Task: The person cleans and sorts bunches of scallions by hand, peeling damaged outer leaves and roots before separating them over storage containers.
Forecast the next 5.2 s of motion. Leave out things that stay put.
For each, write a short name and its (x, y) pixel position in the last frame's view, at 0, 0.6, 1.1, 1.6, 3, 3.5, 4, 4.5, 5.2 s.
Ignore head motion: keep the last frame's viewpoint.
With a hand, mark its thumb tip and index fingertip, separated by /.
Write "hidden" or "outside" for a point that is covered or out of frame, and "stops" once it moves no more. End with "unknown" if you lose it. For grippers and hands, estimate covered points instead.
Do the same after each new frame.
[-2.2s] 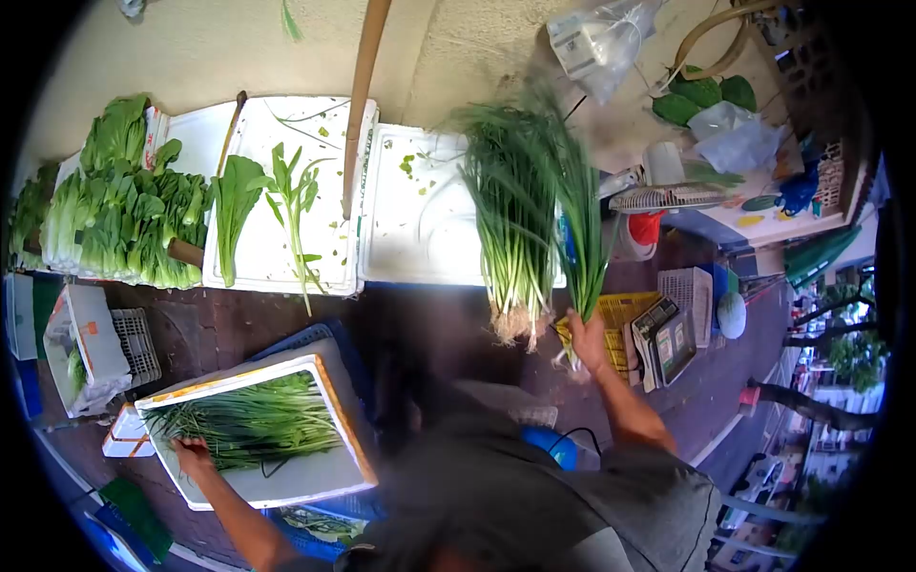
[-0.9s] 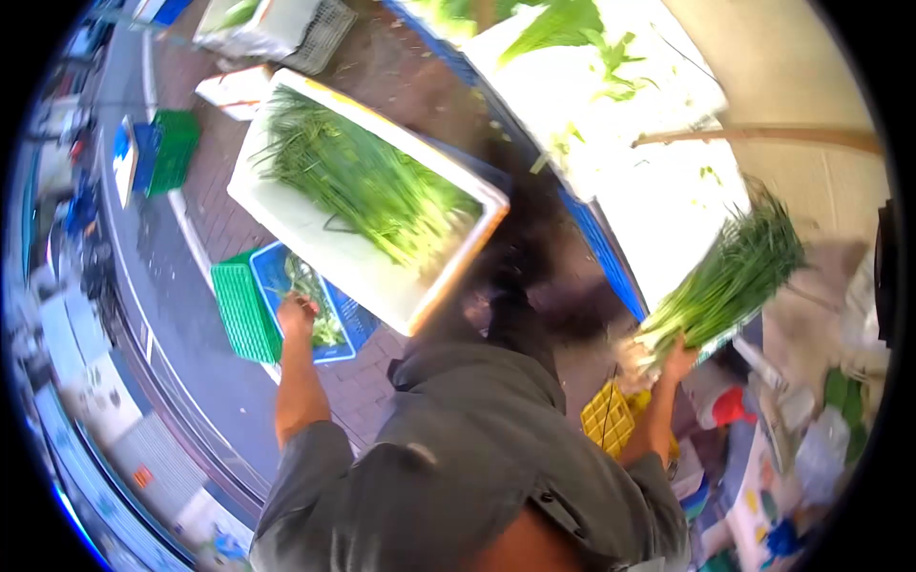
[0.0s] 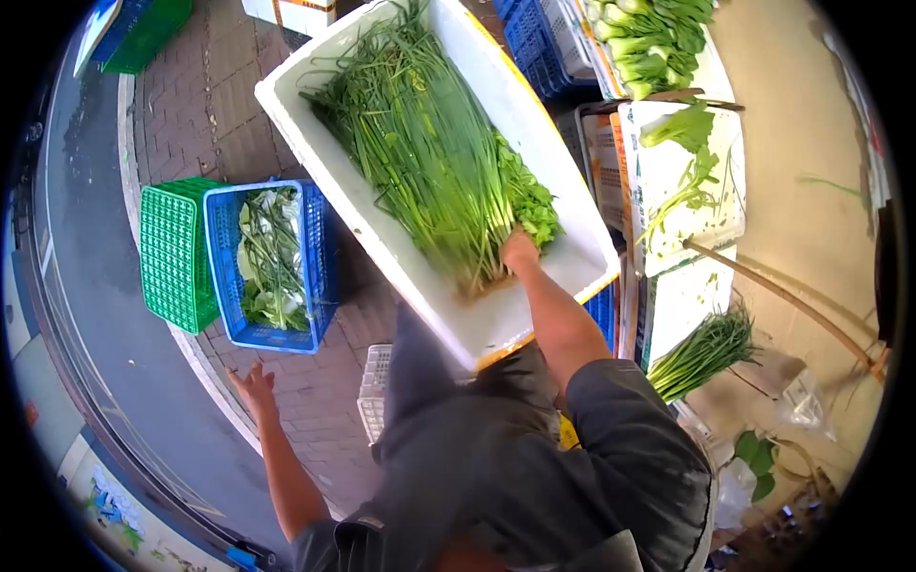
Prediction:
bunch of scallions: (479, 186) (471, 178) (459, 233) (469, 260) (430, 290) (425, 285) (420, 264) (429, 264) (429, 268)
peeled scallion leaves: hidden hidden hidden hidden hidden hidden (596, 293) (474, 268) (461, 277)
left hand: (255, 363)/(237, 363) (315, 329)/(315, 319) (490, 303)/(473, 295) (500, 326)/(495, 314) (462, 352)/(471, 340) (467, 340)/(474, 330) (471, 323)/(470, 312) (469, 337)/(466, 316) (450, 334)/(444, 311)
right hand: (508, 241)/(518, 231) (495, 252)/(511, 237) (502, 333)/(496, 316) (539, 342)/(539, 328) (482, 297)/(485, 277) (487, 323)/(490, 291) (613, 330)/(607, 305) (458, 273)/(458, 276) (444, 281)/(445, 273)

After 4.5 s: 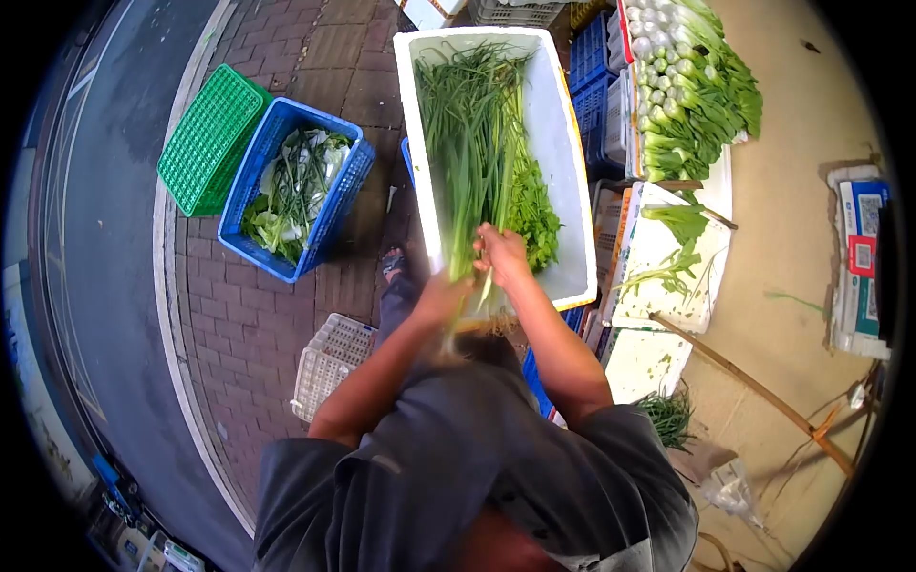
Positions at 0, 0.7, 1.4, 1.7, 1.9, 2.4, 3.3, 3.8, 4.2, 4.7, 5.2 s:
bunch of scallions: (464, 212) (460, 218) (410, 217) (402, 215) (399, 214) (402, 219) (385, 236) (394, 224) (391, 235) (395, 227) (399, 229)
peeled scallion leaves: (501, 222) (483, 232) (506, 265) (482, 258) (478, 253) (489, 178) (474, 135) (253, 167) hidden hidden hidden
left hand: (469, 283)/(471, 268) (451, 278)/(453, 260) (390, 289)/(404, 279) (382, 289)/(399, 278) (377, 294)/(391, 286) (372, 316)/(378, 306) (353, 323)/(353, 314) stops
right hand: (484, 226)/(480, 231) (466, 233)/(467, 232) (497, 266)/(494, 255) (469, 264)/(470, 255) (462, 260)/(468, 251) (457, 185)/(460, 189) (473, 159)/(471, 161) (286, 197)/(292, 190) (445, 156)/(444, 157) (451, 164)/(454, 166) (456, 164)/(454, 166)

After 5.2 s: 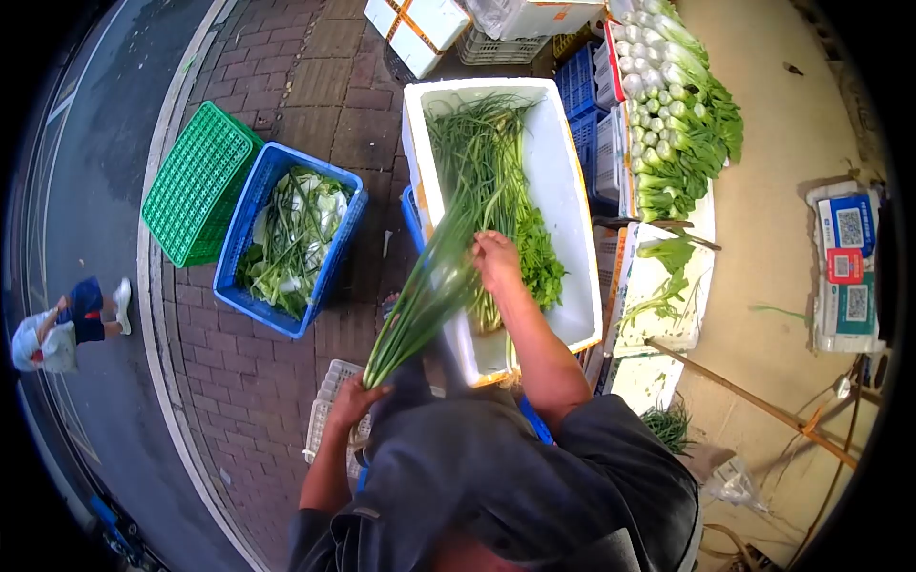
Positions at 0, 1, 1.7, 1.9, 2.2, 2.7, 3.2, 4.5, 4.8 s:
bunch of scallions: (425, 297) (421, 295) (414, 306) (410, 309) (348, 293) (439, 263) (472, 282) (446, 292) (455, 296)
peeled scallion leaf: hidden hidden hidden hidden hidden hidden hidden (501, 339) (545, 340)
left hand: (388, 390)/(382, 382) (379, 388)/(375, 377) (379, 391)/(374, 382) (378, 398)/(375, 393) (355, 391)/(352, 376) (461, 332)/(453, 329) (486, 346)/(487, 342) (462, 335)/(461, 327) (472, 338)/(472, 334)
right hand: (479, 233)/(478, 234) (493, 208)/(494, 209) (369, 231)/(383, 206) (456, 255)/(464, 237) (497, 327)/(514, 327) (499, 338)/(501, 335) (502, 349)/(489, 340) (484, 349)/(481, 346) (501, 364)/(493, 360)

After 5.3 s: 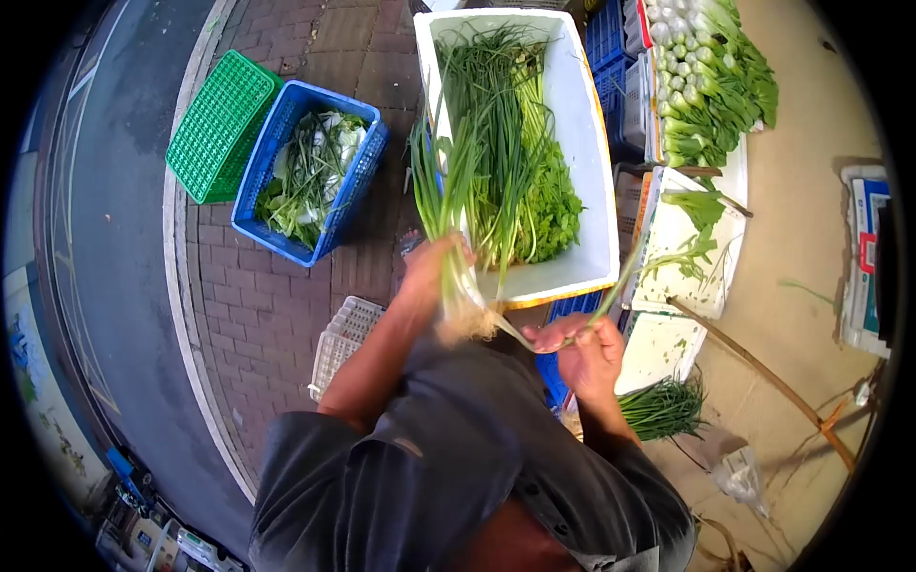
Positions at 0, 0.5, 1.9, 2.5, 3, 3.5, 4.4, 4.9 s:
bunch of scallions: (444, 200) (442, 204) (381, 234) (387, 230) (384, 229) (245, 236) (694, 273) (681, 458)
peeled scallion leaf: (601, 312) (568, 218) (432, 140) hidden hidden hidden hidden hidden
left hand: (454, 237)/(458, 238) (460, 249)/(461, 241) (377, 292)/(375, 294) (376, 301)/(373, 298) (369, 308)/(367, 309) (266, 325)/(268, 312) (568, 334)/(577, 310) (592, 315)/(587, 301)
right hand: (585, 331)/(568, 332) (560, 229)/(555, 223) (424, 159)/(418, 162) (500, 151)/(492, 158) (508, 157)/(505, 158) (440, 101)/(434, 101) (666, 280)/(663, 254) (681, 448)/(683, 440)

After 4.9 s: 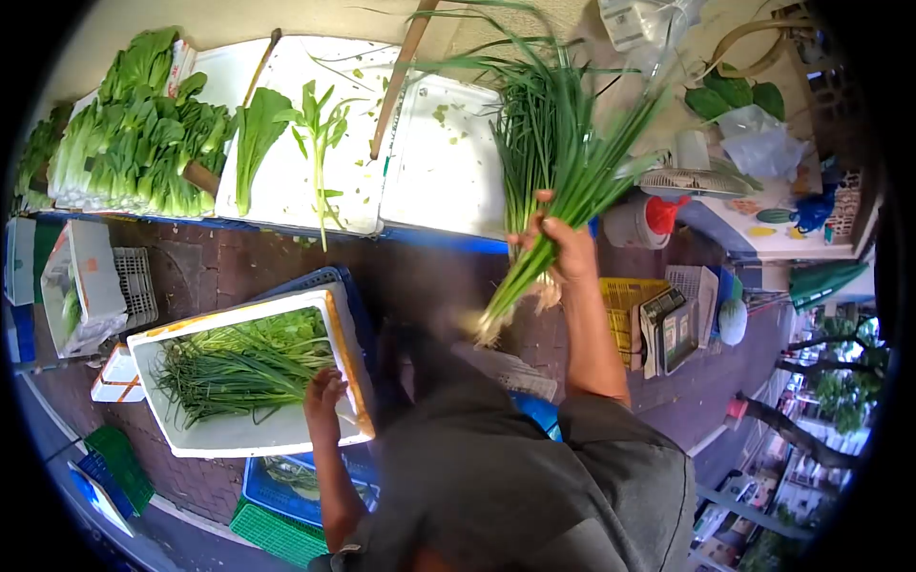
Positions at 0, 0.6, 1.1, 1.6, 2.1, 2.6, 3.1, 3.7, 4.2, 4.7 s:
bunch of scallions: (570, 207) (551, 182) hidden hidden hidden hidden hidden hidden hidden hidden
small bunch of scallions: hidden hidden (263, 377) (284, 372) (245, 422) (280, 512) (300, 557) (332, 557) outside (370, 566)
peeled scallion leaf: hidden hidden hidden hidden hidden hidden (284, 564) outside outside outside
left hand: (334, 383)/(330, 371) (320, 359)/(321, 355) (307, 408)/(308, 408) (328, 383)/(334, 385) (282, 436)/(288, 435) (313, 524)/(316, 519) (309, 558)/(308, 550) (334, 558)/(332, 550) (370, 570)/(363, 566) (365, 564)/(359, 559)
right hand: (545, 218)/(539, 196) (544, 172)/(557, 180) (535, 173)/(556, 163) (428, 309)/(428, 295) (263, 409)/(269, 407) (288, 514)/(295, 511) (304, 567)/(306, 566) outside outside outside

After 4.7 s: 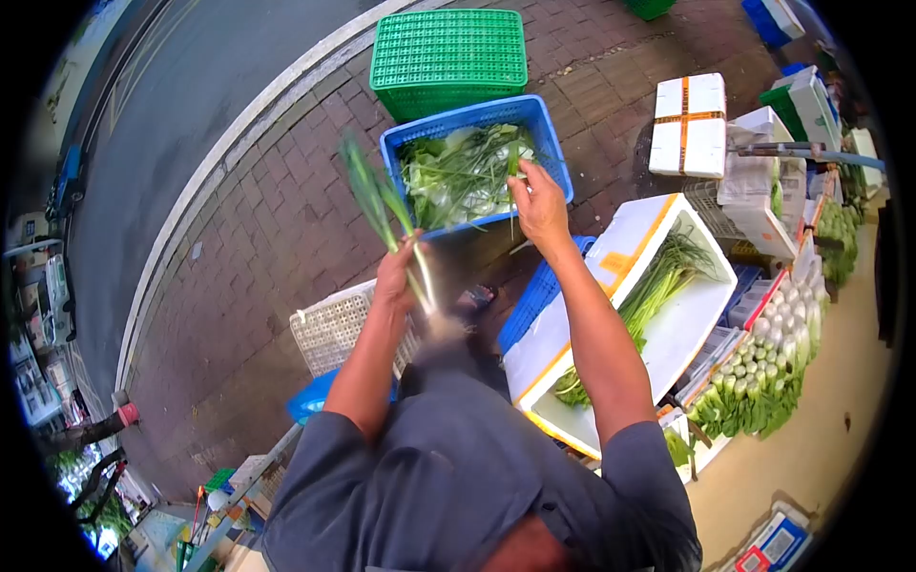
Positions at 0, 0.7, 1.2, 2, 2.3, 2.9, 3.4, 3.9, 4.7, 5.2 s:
small bunch of scallions: (394, 229) (452, 228) (430, 234) (446, 226) (478, 228) (508, 255) (513, 251) (598, 394) (506, 569) (497, 555)
left hand: (408, 241)/(417, 232) (474, 246)/(479, 245) (441, 233)/(451, 233) (461, 250)/(472, 243) (474, 259)/(486, 256) (517, 267)/(530, 273) (510, 209)/(519, 210) (640, 271)/(644, 276) outside (586, 480)/(585, 471)
right hand: (517, 178)/(521, 167) (495, 266)/(486, 273) (542, 284)/(538, 285) (486, 285)/(481, 290) (503, 286)/(497, 289) (512, 329)/(510, 326) (528, 395)/(529, 389) (559, 482)/(557, 479) (465, 553)/(462, 546) (470, 545)/(462, 538)

